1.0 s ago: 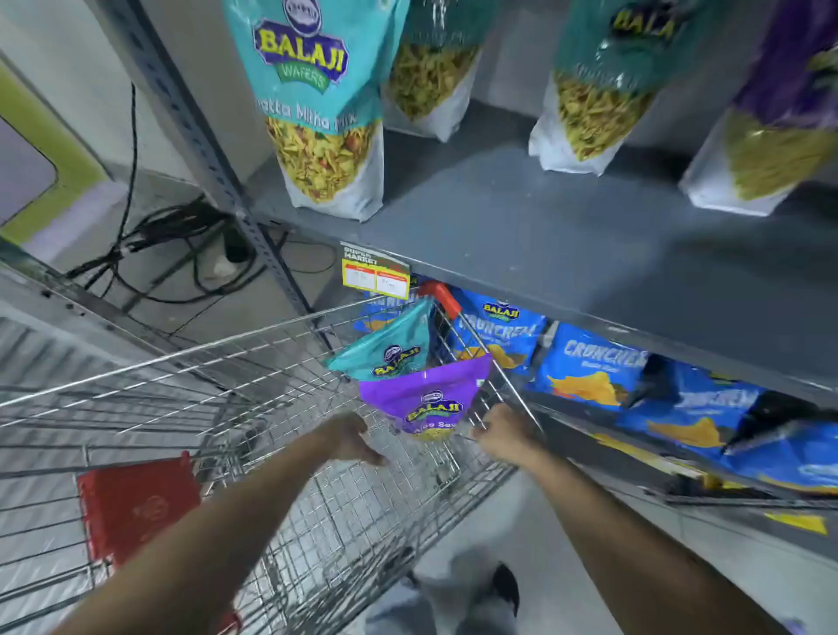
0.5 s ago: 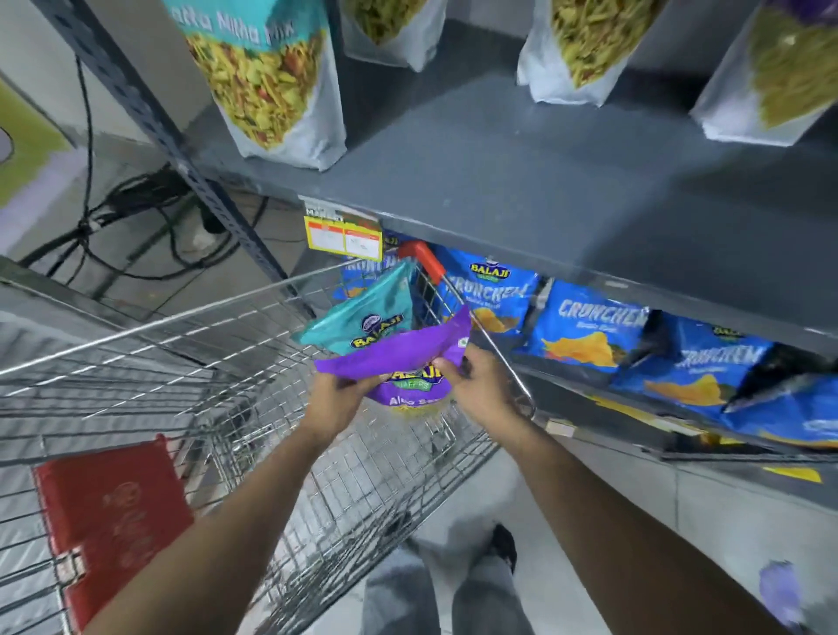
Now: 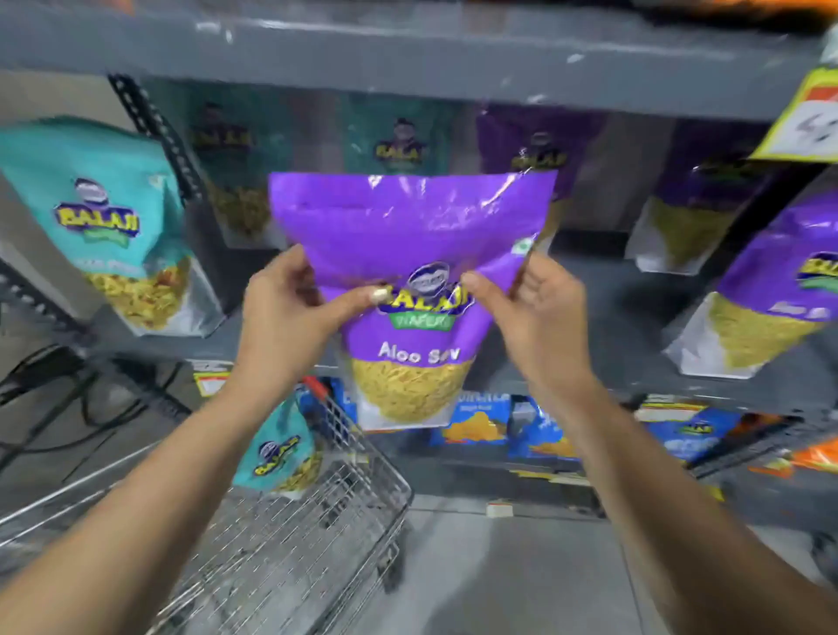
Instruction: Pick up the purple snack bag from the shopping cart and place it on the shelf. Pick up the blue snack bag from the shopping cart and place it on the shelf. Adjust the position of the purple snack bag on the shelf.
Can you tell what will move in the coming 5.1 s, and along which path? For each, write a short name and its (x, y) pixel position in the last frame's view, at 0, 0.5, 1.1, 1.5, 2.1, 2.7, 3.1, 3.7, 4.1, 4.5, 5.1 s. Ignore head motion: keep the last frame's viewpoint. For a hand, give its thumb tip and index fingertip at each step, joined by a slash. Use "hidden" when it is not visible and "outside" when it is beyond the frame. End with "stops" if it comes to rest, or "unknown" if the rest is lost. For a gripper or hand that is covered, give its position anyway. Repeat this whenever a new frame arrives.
purple Balaji Aloo Sev snack bag: (411, 299) (584, 237) (590, 229) stops
teal-blue Balaji Khatta Mitha snack bag: (279, 453) (279, 453) (279, 453) (274, 446) (198, 383) (378, 222) (389, 215) (373, 227) (359, 243) (356, 245) (336, 245)
left hand: (388, 298)/(364, 265) (574, 233)/(535, 218) (237, 469)/(235, 466) (251, 480)/(242, 465) (128, 359)/(127, 357) (333, 190)/(333, 184) (320, 132)/(314, 142) (337, 302)/(335, 283) (324, 318)/(321, 302) (318, 316)/(293, 294) (538, 329)/(489, 296)
right hand: (463, 284)/(474, 274) (630, 217)/(680, 226) (335, 472)/(339, 457) (290, 445)/(293, 419) (250, 360)/(245, 353) (414, 206)/(433, 211) (471, 171)/(464, 168) (366, 313)/(393, 279) (356, 330)/(381, 288) (355, 335)/(392, 286) (571, 351)/(615, 302)

